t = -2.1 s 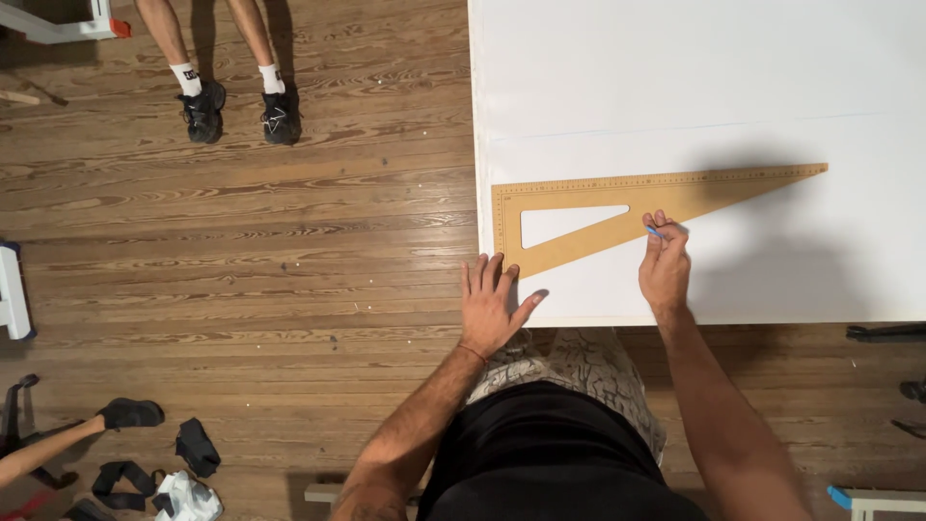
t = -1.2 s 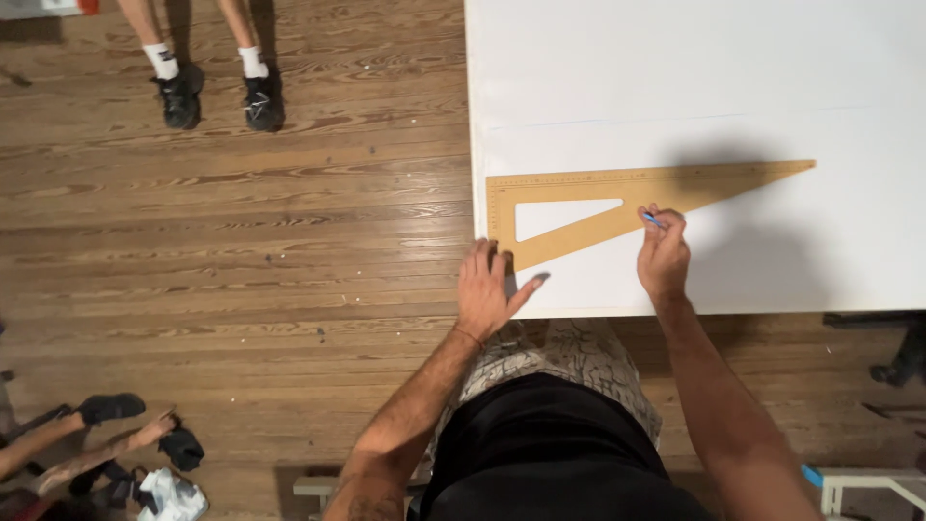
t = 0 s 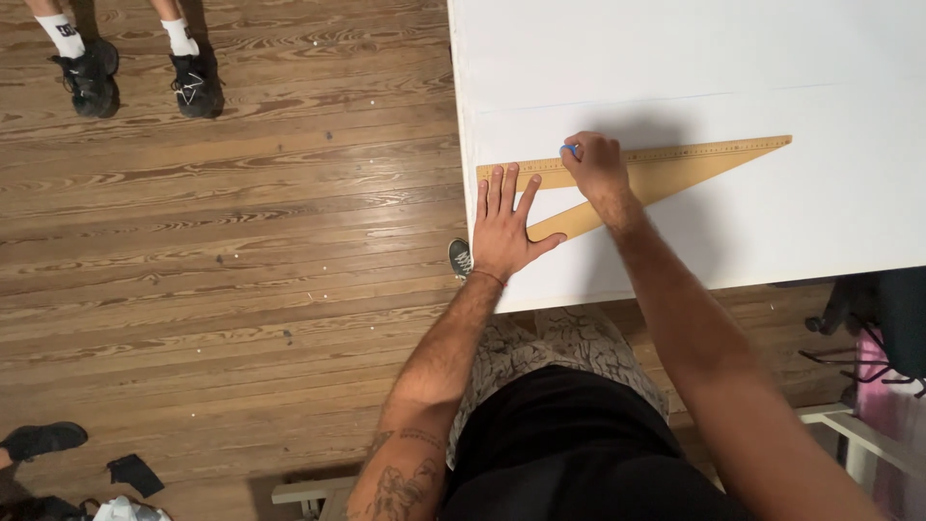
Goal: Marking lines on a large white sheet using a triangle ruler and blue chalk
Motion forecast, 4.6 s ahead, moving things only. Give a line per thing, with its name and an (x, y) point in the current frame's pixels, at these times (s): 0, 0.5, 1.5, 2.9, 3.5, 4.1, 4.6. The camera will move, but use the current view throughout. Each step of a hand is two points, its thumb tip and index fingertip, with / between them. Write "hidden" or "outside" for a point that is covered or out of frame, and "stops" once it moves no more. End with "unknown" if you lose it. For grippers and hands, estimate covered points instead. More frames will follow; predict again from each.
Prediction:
tan triangle ruler: (615, 178) (611, 177) (609, 173) (699, 162) (706, 165) stops
blue chalk: (569, 149) (564, 143) (558, 141) (728, 155) (732, 162) (730, 166) (684, 136)
left hand: (568, 238)/(537, 175) (564, 237)/(534, 174) (562, 235)/(532, 171) (641, 222)/(618, 161) (633, 230)/(612, 165) (631, 231)/(610, 167) (639, 236)/(613, 170)
right hand: (564, 149)/(566, 143) (565, 137)/(563, 137) (563, 126)/(565, 135) (729, 159)/(734, 154) (732, 162)/(737, 159) (732, 165)/(736, 163) (683, 138)/(687, 131)

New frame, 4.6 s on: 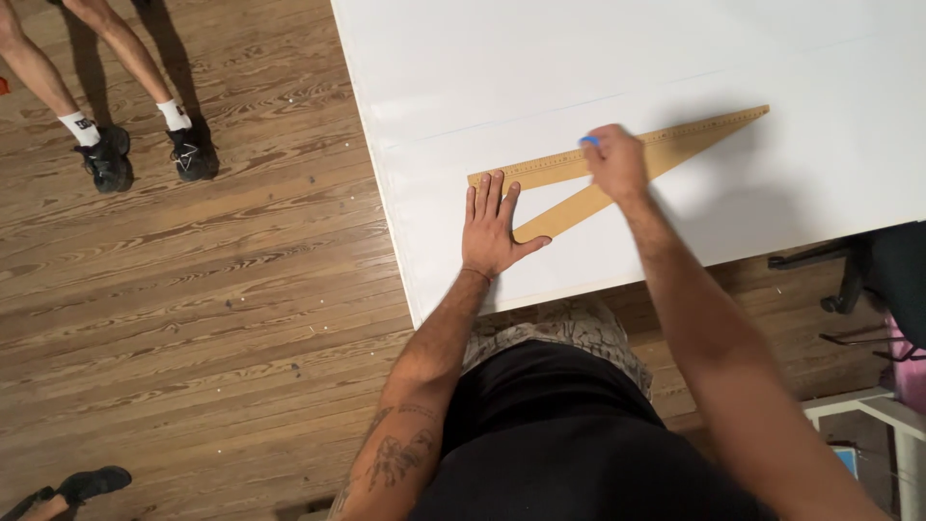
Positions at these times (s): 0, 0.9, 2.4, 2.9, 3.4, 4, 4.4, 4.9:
tan triangle ruler: (600, 169) (589, 171) (605, 170) (683, 153) (689, 148) stops
blue chalk: (589, 142) (555, 136) (613, 147) (695, 141) (703, 140) (709, 139) (674, 121) (629, 138)
left hand: (552, 241)/(517, 183) (547, 239)/(513, 182) (549, 242)/(515, 182) (624, 226)/(589, 164) (630, 222)/(597, 160) (637, 227)/(606, 163) stops
right hand: (587, 144)/(591, 137) (549, 138)/(549, 138) (611, 141)/(618, 139) (691, 144)/(698, 139) (704, 141)/(709, 133) (706, 140)/(710, 131) (670, 119)/(675, 108) (624, 138)/(625, 130)

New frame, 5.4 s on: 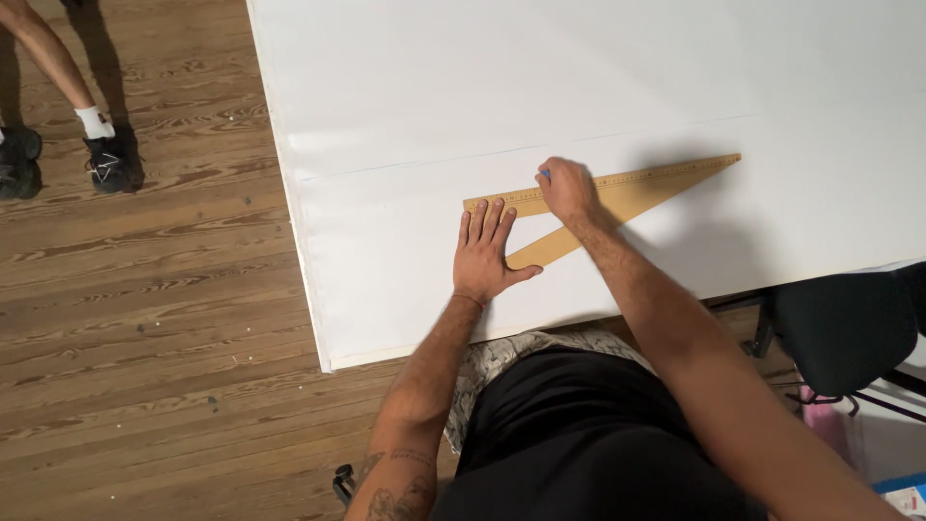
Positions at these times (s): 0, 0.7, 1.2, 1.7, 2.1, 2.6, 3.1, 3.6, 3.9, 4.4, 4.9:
tan triangle ruler: (596, 201) (586, 200) (612, 201) (661, 189) (664, 192) (668, 193) (667, 192) (664, 195) (665, 193) (676, 194) (739, 184)
blue chalk: (544, 174) (544, 177) (608, 200) (655, 183) (656, 188) (660, 187) (611, 169) (613, 161) (611, 162) (644, 169) (719, 176)
left hand: (542, 272)/(513, 209) (539, 270)/(510, 208) (557, 273)/(528, 207) (613, 259)/(585, 197) (617, 261)/(589, 197) (616, 263)/(590, 200) (615, 263)/(587, 199) (614, 261)/(585, 200) (613, 261)/(586, 199) (621, 262)/(594, 199) (688, 250)/(662, 189)
right hand: (538, 174)/(539, 171) (538, 171)/(540, 171) (606, 199)/(607, 192) (649, 186)/(655, 178) (653, 189)/(658, 181) (655, 190)/(659, 183) (610, 168)/(610, 162) (606, 161)/(607, 160) (607, 163)/(608, 162) (646, 167)/(647, 163) (719, 174)/(722, 171)

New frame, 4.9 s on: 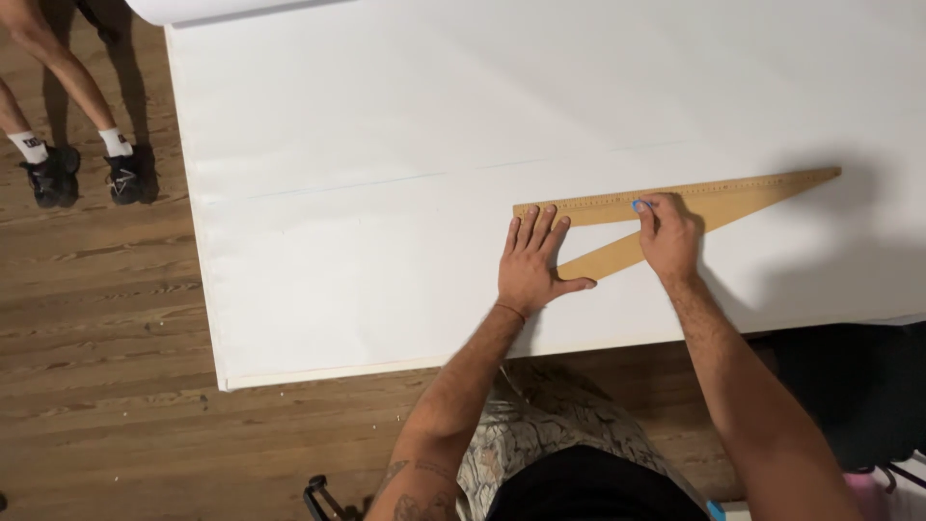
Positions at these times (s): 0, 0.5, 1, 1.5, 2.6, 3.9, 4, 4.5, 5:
tan triangle ruler: (657, 216) (664, 216) (664, 221) (660, 215) (663, 212) (672, 215) (674, 216) (663, 221) (464, 288)
blue chalk: (641, 205) (647, 209) (636, 187) (610, 187) (608, 178) (677, 208) (678, 209) (666, 217) (478, 296)
left hand: (596, 287)/(568, 218) (600, 286)/(571, 216) (600, 287)/(572, 219) (601, 285)/(569, 218) (601, 284)/(571, 216) (610, 283)/(580, 216) (610, 281)/(580, 215) (596, 283)/(569, 223) (393, 335)/(372, 282)
right hand: (641, 203)/(644, 200) (643, 205)/(648, 200) (629, 182)/(634, 175) (609, 187)/(609, 177) (602, 181)/(602, 176) (676, 212)/(682, 205) (675, 213)/(682, 206) (665, 223)/(671, 217) (476, 300)/(482, 298)

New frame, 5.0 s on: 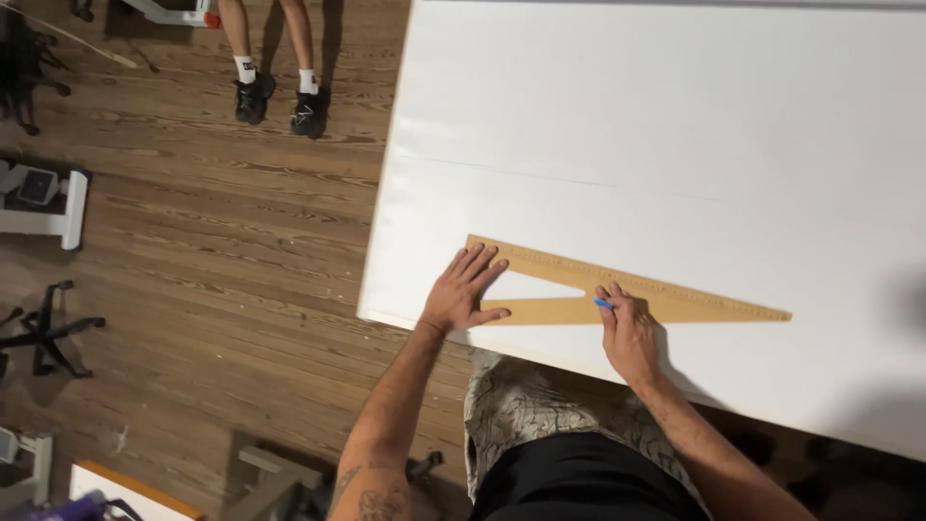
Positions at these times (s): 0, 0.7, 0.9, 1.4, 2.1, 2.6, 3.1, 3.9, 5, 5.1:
tan triangle ruler: (593, 292) (473, 246) (470, 244) (467, 245) (470, 244) (457, 242) (450, 245) (453, 245) (515, 256) (514, 256)
blue chalk: (603, 304) (486, 260) (484, 257) (481, 259) (490, 224) (445, 221) (425, 219) (430, 215) (532, 226) (525, 220)
left hand: (513, 314)/(509, 261) (410, 271)/(403, 225) (408, 272)/(400, 227) (404, 268)/(400, 227) (409, 269)/(403, 228) (407, 269)/(401, 227) (402, 269)/(395, 229) (405, 270)/(397, 229) (456, 280)/(453, 238) (456, 280)/(452, 238)
right hand: (600, 307)/(606, 307) (481, 260)/(487, 259) (480, 259)/(486, 257) (476, 259)/(484, 257) (485, 230)/(490, 234) (439, 208)/(444, 210) (426, 205)/(430, 208) (430, 201)/(433, 207) (541, 223)/(542, 223) (524, 217)/(524, 216)

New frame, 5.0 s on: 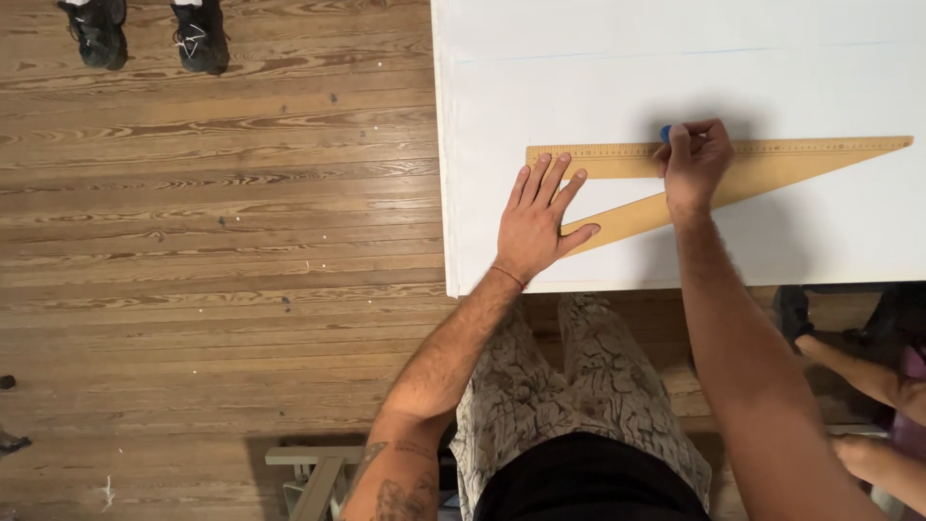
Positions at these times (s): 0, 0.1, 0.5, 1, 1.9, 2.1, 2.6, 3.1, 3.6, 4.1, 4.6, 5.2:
tan triangle ruler: (697, 178) (697, 178) (698, 174) (696, 173) (698, 166) (702, 169) (700, 165) (705, 163) (712, 166) (699, 167) (708, 168) (707, 161)
blue chalk: (667, 133) (676, 126) (569, 136) (566, 135) (632, 137) (713, 137) (713, 133) (660, 122) (714, 116) (761, 113) (714, 112) (719, 108)
right hand: (680, 127)/(683, 127) (674, 124)/(671, 122) (568, 127)/(573, 126) (562, 134)/(569, 127) (648, 133)/(645, 110) (723, 114)/(694, 105) (699, 139)/(697, 121) (653, 128)/(656, 119) (717, 125)/(735, 97) (766, 122)/(758, 102) (710, 111)/(716, 110) (714, 105)/(721, 105)

